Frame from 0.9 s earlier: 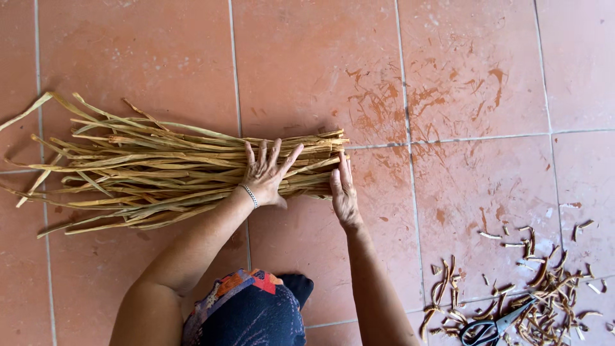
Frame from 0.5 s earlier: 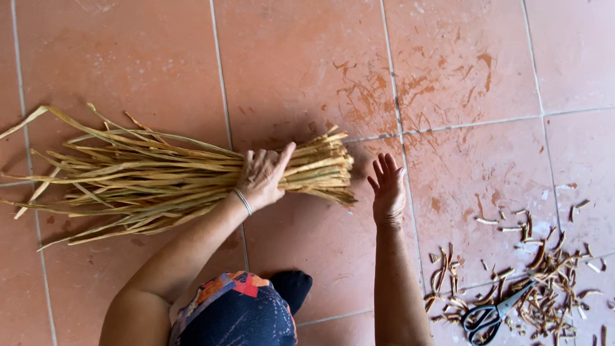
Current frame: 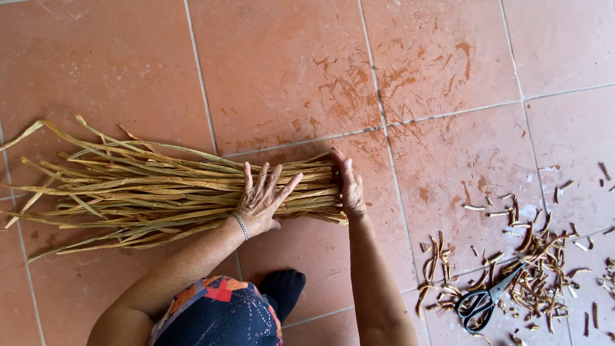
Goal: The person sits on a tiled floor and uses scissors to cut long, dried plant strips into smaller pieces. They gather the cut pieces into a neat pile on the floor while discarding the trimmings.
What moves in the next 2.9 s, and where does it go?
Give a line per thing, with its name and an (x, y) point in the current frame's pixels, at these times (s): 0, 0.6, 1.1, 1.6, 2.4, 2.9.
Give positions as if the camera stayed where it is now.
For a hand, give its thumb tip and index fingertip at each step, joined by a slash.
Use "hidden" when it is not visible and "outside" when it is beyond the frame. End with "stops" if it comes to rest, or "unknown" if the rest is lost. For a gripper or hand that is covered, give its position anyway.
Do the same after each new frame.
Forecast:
bundle of long golden-brown dried plant strips: (187, 188) (182, 197) (178, 195) (189, 191) (291, 190) (277, 158)
black-handled scissors: (490, 296) (490, 296) (490, 296) (490, 296) (541, 322) outside
left hand: (278, 230)/(299, 175) (279, 218)/(289, 160) (264, 233)/(272, 164) (255, 227)/(274, 166) (257, 211)/(277, 169) (268, 176)/(255, 167)
right hand: (363, 160)/(342, 151) (357, 185)/(342, 168) (345, 167)/(340, 148) (374, 181)/(370, 168) (493, 330)/(513, 335) outside

